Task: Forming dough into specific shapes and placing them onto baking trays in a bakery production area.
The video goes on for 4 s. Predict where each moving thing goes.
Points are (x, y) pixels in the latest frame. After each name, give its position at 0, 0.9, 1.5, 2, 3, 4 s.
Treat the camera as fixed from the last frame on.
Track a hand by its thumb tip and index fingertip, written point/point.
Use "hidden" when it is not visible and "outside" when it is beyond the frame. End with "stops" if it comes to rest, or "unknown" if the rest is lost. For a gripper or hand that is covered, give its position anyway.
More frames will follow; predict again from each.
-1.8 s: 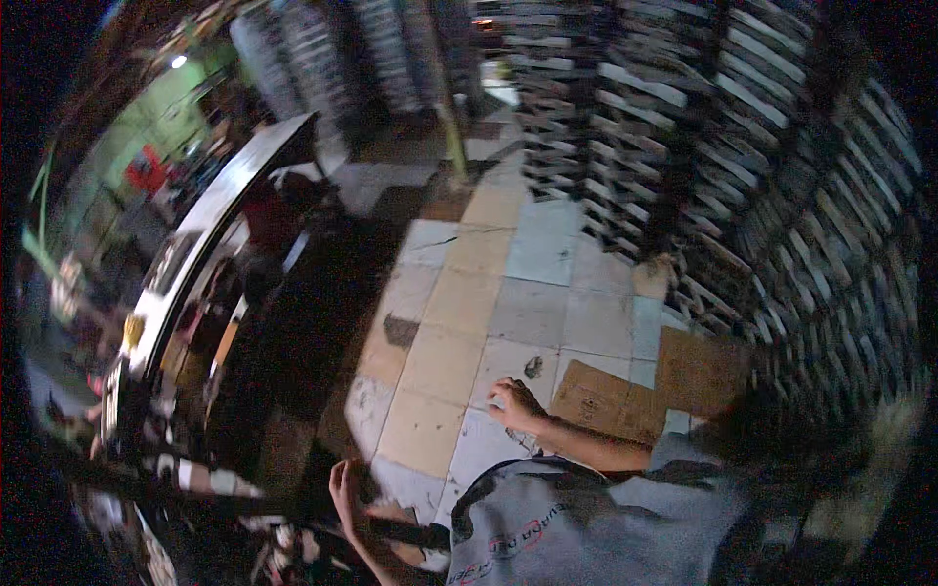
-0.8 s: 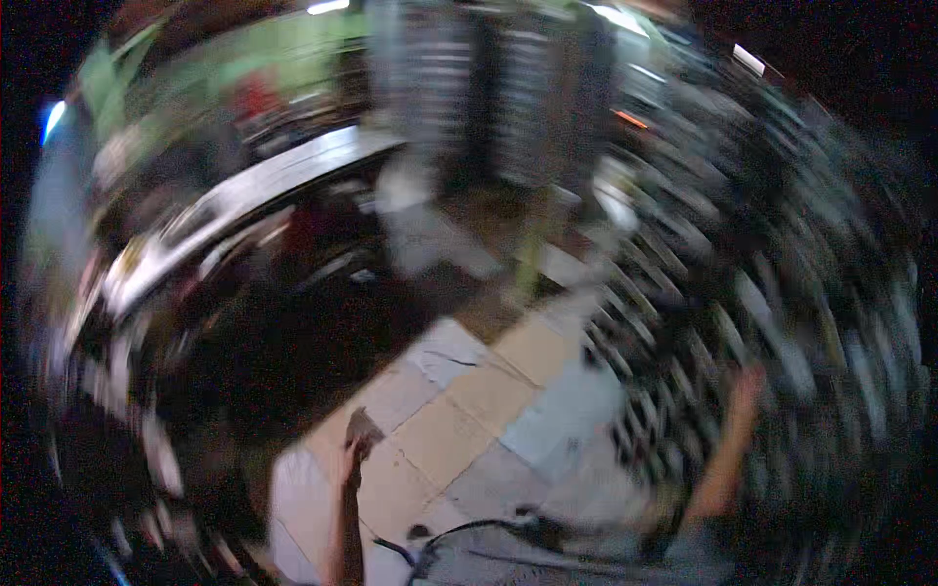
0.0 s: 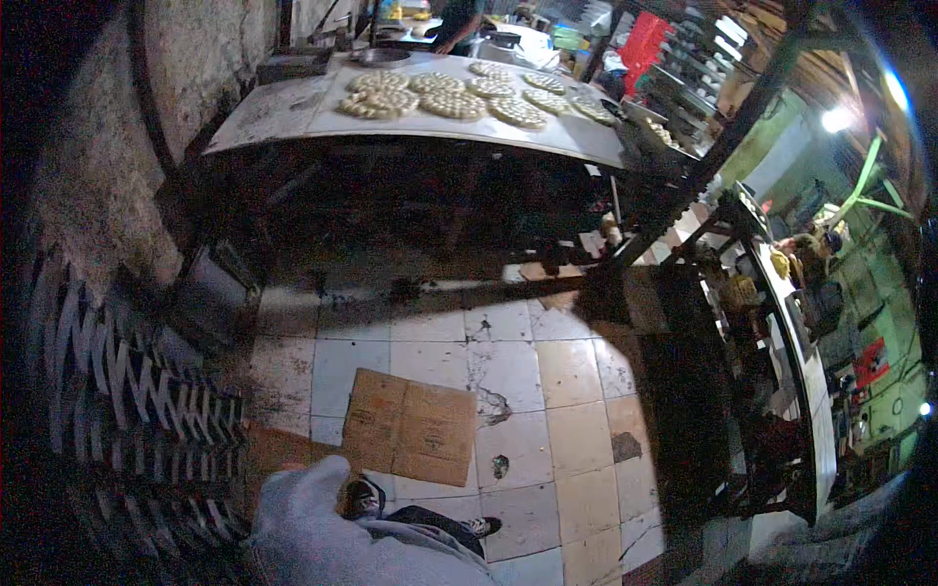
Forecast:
dark square baking tray with round marks: hidden (487, 134) (260, 148) (261, 111) stops
small dough piece: hidden hidden hidden (361, 113) (370, 128) (337, 122)
left hand: (404, 446)/(395, 439) (323, 230)/(328, 236) (247, 182)/(246, 182) (253, 118)/(261, 126) (367, 139)/(357, 144) (338, 124)/(341, 128)
right hand: (721, 390)/(718, 375) (520, 208)/(513, 198) (322, 163)/(325, 157) (330, 123)/(332, 127) (382, 133)/(390, 128) (361, 124)/(367, 123)

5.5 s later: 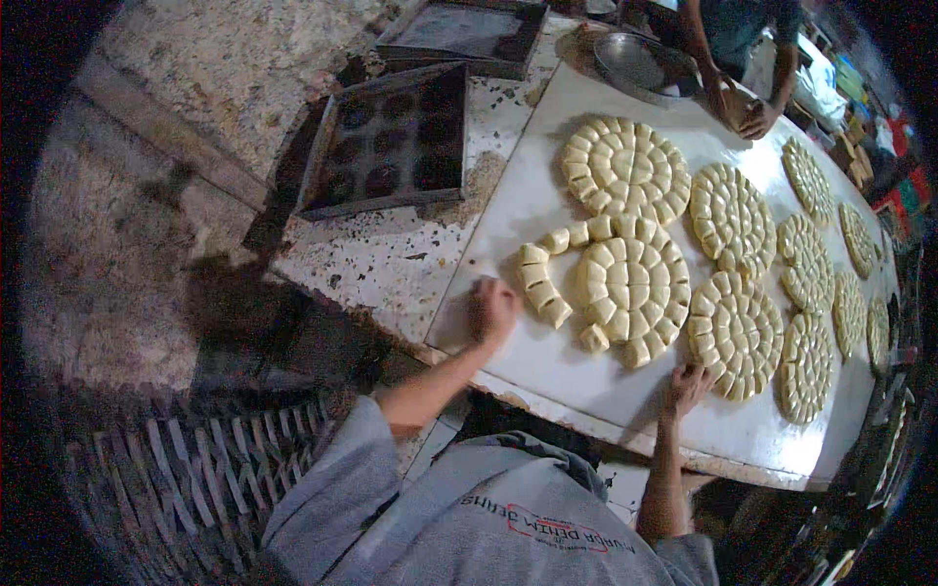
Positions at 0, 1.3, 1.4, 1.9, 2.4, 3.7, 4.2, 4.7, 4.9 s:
small dough piece: hidden hidden hidden (572, 334) (434, 183) stops
small dough piece: (542, 294) (542, 294) (542, 294) (542, 294) (542, 294) hidden (496, 343) (519, 343) (471, 309)
small dough piece: (555, 312) (555, 312) (555, 312) (555, 312) (555, 312) (657, 413) hidden hidden hidden
left hand: (497, 306)/(491, 306) (473, 294)/(468, 291) (498, 283)/(493, 275) (408, 187)/(399, 173) (414, 306)/(419, 303) (501, 329)/(494, 327) (514, 354)/(506, 349) (524, 331)/(517, 327) (479, 306)/(471, 303)
right hand: (669, 371)/(677, 370) (673, 400)/(683, 391) (685, 383)/(700, 377) (580, 338)/(584, 325) (485, 220)/(492, 209) (641, 407)/(650, 399) (624, 398)/(632, 394) (648, 393)/(655, 391) (672, 393)/(678, 388)

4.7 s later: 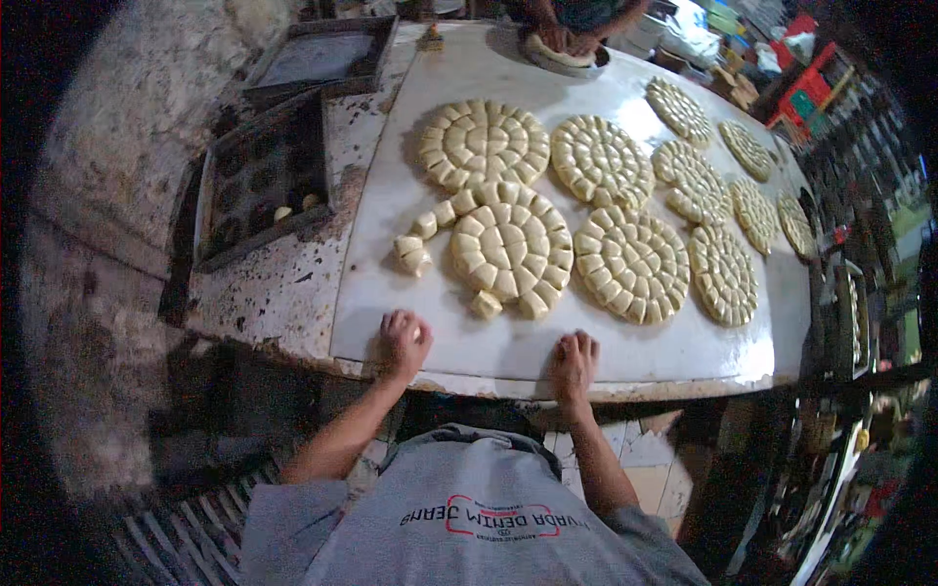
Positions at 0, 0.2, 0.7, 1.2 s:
small dough piece: (415, 334) (361, 316) (350, 324) (261, 254)
left hand: (421, 323)/(413, 321) (372, 313)/(364, 311) (372, 320)/(368, 317) (292, 271)/(290, 255)
right hand: (565, 345)/(571, 341) (590, 337)/(594, 330) (595, 346)/(599, 337) (527, 342)/(541, 328)

